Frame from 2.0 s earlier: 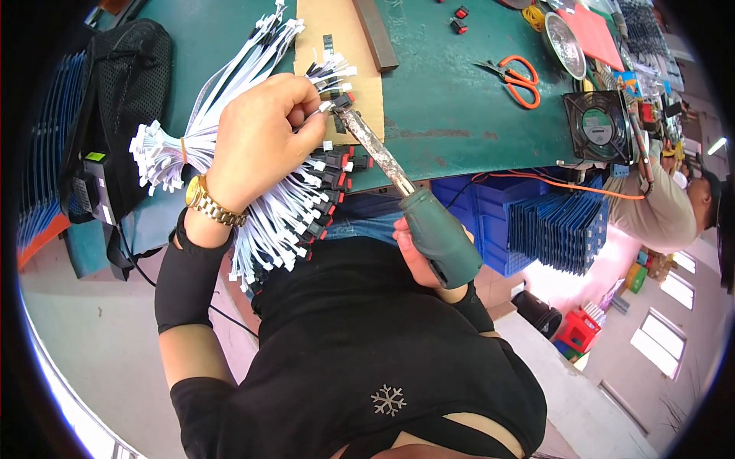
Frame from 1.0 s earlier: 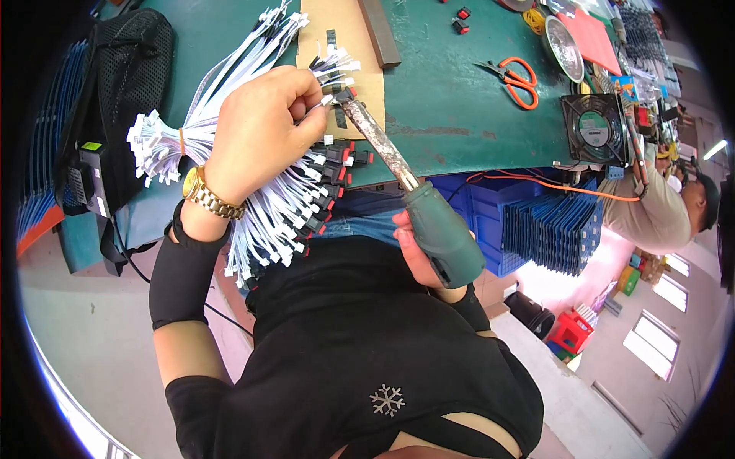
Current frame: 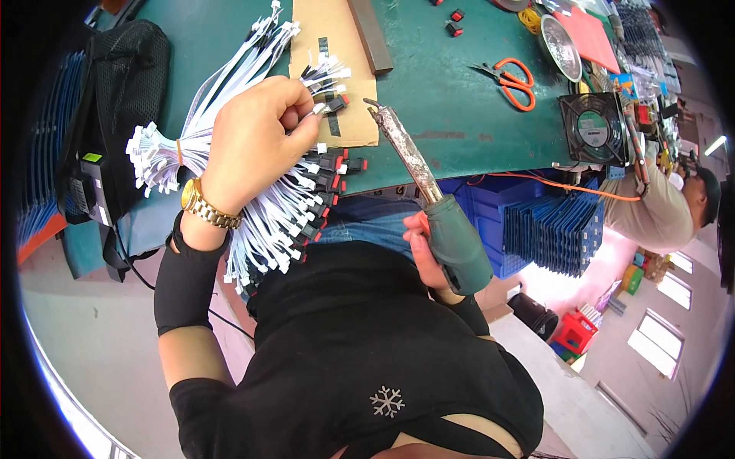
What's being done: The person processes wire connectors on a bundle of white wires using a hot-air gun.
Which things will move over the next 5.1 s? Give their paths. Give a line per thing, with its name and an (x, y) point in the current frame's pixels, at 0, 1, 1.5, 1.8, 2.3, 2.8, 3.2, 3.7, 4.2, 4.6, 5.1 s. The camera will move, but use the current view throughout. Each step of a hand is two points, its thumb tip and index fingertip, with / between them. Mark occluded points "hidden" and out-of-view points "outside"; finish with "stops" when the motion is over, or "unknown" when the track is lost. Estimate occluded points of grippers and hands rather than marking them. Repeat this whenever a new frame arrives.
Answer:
green soldering gun with orange trigger: (448, 220) (457, 218) (478, 177) (412, 90) (401, 82) (411, 90) (416, 89) (405, 87) (401, 84) (412, 88) (419, 76)
bundle of white wires with connectors: (197, 151) (203, 150) (238, 172) (243, 182) (225, 200) (230, 205) (233, 205) (241, 197) (243, 201) (233, 204) (233, 202)
small black and red switch: (338, 102) (340, 103) (287, 74) (305, 126) (326, 130) (328, 140) (331, 137) (321, 142) (320, 138) (324, 144) (326, 131)
left hand: (307, 116)/(296, 114) (331, 117)/(323, 103) (282, 86)/(285, 78) (298, 130)/(289, 117) (296, 148)/(289, 133) (309, 156)/(305, 145) (312, 158)/(302, 149) (312, 160)/(288, 148) (311, 155)/(293, 144) (306, 149)/(297, 144) (308, 148)/(302, 138)
right hand: (413, 233)/(415, 215) (425, 230)/(427, 213) (432, 205)/(441, 173) (350, 154)/(369, 93) (335, 148)/(353, 93) (339, 150)/(357, 117) (342, 150)/(365, 99) (337, 152)/(353, 110) (337, 151)/(353, 97) (337, 154)/(356, 105) (337, 143)/(363, 92)

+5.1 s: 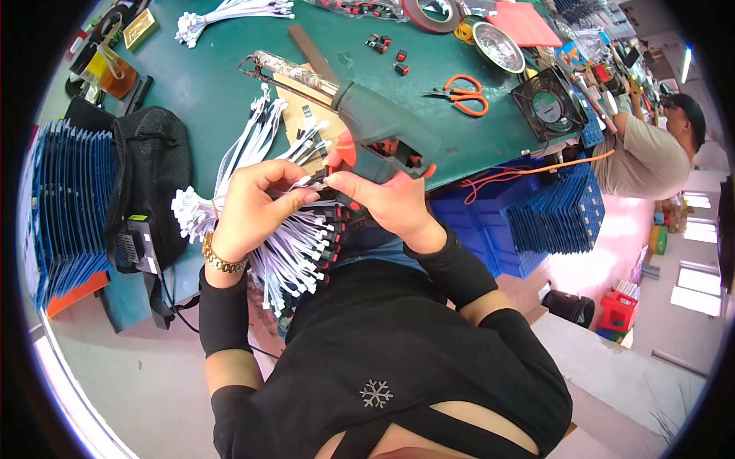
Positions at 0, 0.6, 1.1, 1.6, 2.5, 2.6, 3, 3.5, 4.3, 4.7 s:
green soldering gun with orange trigger: (374, 119) (367, 114) (358, 116) (374, 121) (481, 149) (487, 151) (487, 148) stops
bundle of white wires with connectors: (262, 243) (266, 245) (274, 244) (275, 244) (251, 213) (251, 213) (251, 213) (251, 213) (251, 213) (229, 206)
small black and red switch: (401, 69) (401, 69) (401, 69) (401, 69) (401, 69) (402, 70) (391, 104) (330, 166) stops
left hand: (311, 193)/(305, 186) (312, 186)/(305, 182) (313, 186)/(309, 181) (319, 198)/(311, 183) (349, 94)/(345, 92) (386, 71)/(394, 62) (378, 111)/(382, 100) (317, 169)/(320, 161) (325, 175)/(323, 167) (316, 161)/(315, 152)
right hand: (330, 183)/(340, 142) (333, 177)/(339, 142) (327, 182)/(331, 145) (347, 171)/(352, 145) (451, 163)/(458, 142) (453, 165)/(460, 144) (452, 167)/(457, 142) (449, 170)/(455, 143) stops

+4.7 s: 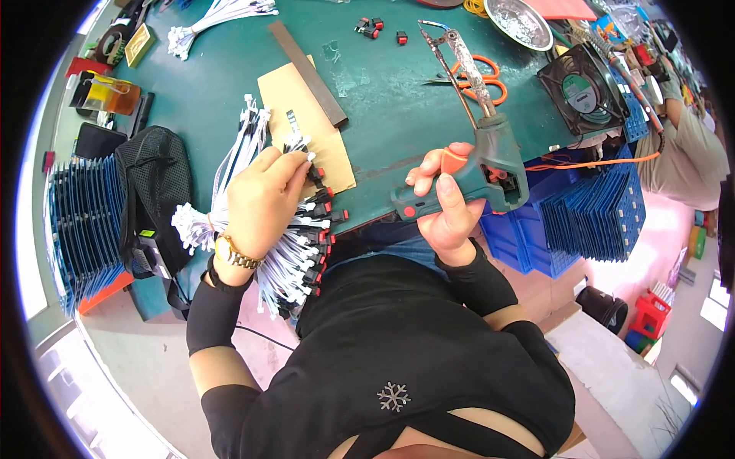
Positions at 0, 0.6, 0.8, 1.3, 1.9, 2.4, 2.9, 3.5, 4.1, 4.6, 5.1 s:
green soldering gun with orange trigger: (495, 146) (493, 147) (492, 147) (488, 152) (472, 157) (471, 185) (462, 202) (443, 260) (419, 257) (438, 265) (466, 252)
bundle of white wires with connectors: (225, 218) (262, 236) (256, 240) (227, 223) stops
left hand: (303, 169)/(300, 161) (270, 170)/(263, 157) (274, 181)/(273, 175) (290, 173)/(284, 171) (295, 184)/(289, 185) (292, 188)/(294, 183) (288, 185)/(285, 181) (290, 181)/(288, 183) stops
right hand: (443, 181)/(454, 145) (438, 182)/(452, 143) (439, 183)/(451, 144) (433, 189)/(445, 147) (425, 205)/(429, 164) (422, 221)/(428, 186) (418, 231)/(420, 197) (420, 269)/(415, 255) (400, 270)/(405, 252) (413, 272)/(416, 256) (422, 263)/(419, 242)

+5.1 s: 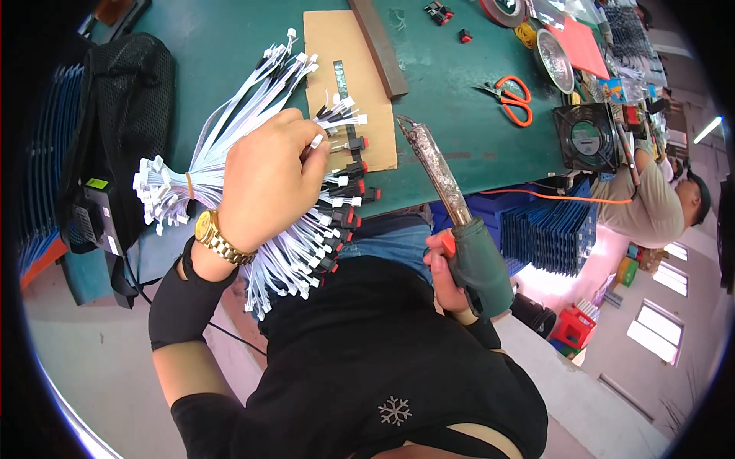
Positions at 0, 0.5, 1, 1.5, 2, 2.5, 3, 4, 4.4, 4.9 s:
green soldering gun with orange trigger: (477, 252) (509, 209) (486, 212) (486, 219) (483, 222) (481, 220) (480, 219) (427, 115) (428, 114) (461, 141)
bundle of white wires with connectors: (210, 184) (211, 183) (217, 185) (247, 216) (221, 189) (223, 188) (219, 192) (211, 184) stops
small black and red switch: (357, 143) (357, 144) (358, 144) (351, 144) (357, 133) (362, 142) (363, 152) (362, 161) (353, 161) (364, 161)
left hand: (320, 144)/(314, 145) (320, 144)/(315, 143) (327, 144)/(322, 140) (315, 148)/(313, 147) (319, 150)/(322, 148) (312, 171)/(334, 149) (314, 176)/(337, 154) (308, 161)/(320, 151) (319, 154)/(317, 149) (327, 161)/(328, 156)
right hand: (428, 257)/(431, 237) (457, 233)/(471, 201) (440, 237)/(451, 207) (446, 244)/(455, 215) (445, 248)/(453, 219) (440, 246)/(448, 217) (441, 243)/(448, 215) (395, 158)/(382, 127) (402, 160)/(387, 125) (415, 178)/(409, 136)

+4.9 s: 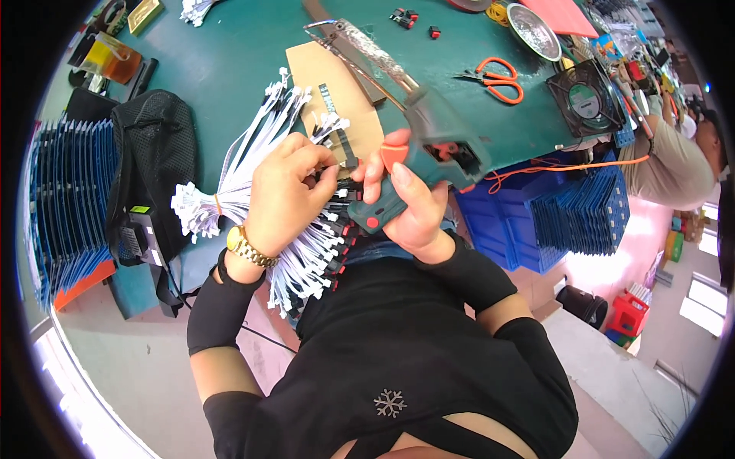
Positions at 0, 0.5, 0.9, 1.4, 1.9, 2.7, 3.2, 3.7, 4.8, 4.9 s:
green soldering gun with orange trigger: (436, 129) (455, 248) (444, 249) (446, 247) (477, 255) (499, 203) (489, 143) (394, 104) (401, 115) (396, 119)
small black and red switch: (353, 164) (350, 164) (352, 165) (354, 166) (355, 164) (355, 164) (351, 158) (338, 161) (349, 177) (345, 181)
right hand: (399, 170)/(389, 134) (422, 269)/(423, 243) (427, 267)/(424, 255) (427, 270)/(425, 257) (444, 266)/(441, 243) (464, 234)/(464, 205) (458, 181)/(454, 147) (355, 170)/(365, 127) (355, 185)/(356, 151) (352, 189)/(353, 158)

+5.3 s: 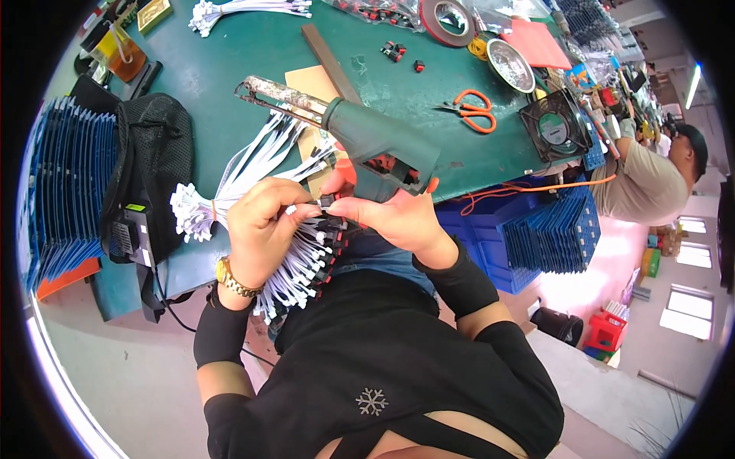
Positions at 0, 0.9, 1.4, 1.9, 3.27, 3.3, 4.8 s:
green soldering gun with orange trigger: (367, 135) (370, 134) (362, 133) (371, 117) (375, 115) (374, 114) (363, 113)
small black and red switch: (327, 201) (322, 200) (323, 197) (326, 184) (332, 183) (331, 183) (322, 177)
left hand: (314, 208)/(304, 199) (310, 214)/(307, 205) (308, 207)/(305, 198) (309, 207)/(305, 199) (310, 199)/(310, 191) (311, 197)/(311, 190) (310, 185)/(308, 188)
right hand: (335, 205)/(338, 174) (329, 203)/(371, 99) (327, 200)/(331, 161) (331, 185)/(338, 134) (336, 182)/(342, 151) (335, 181)/(342, 151) (331, 179)/(344, 122)

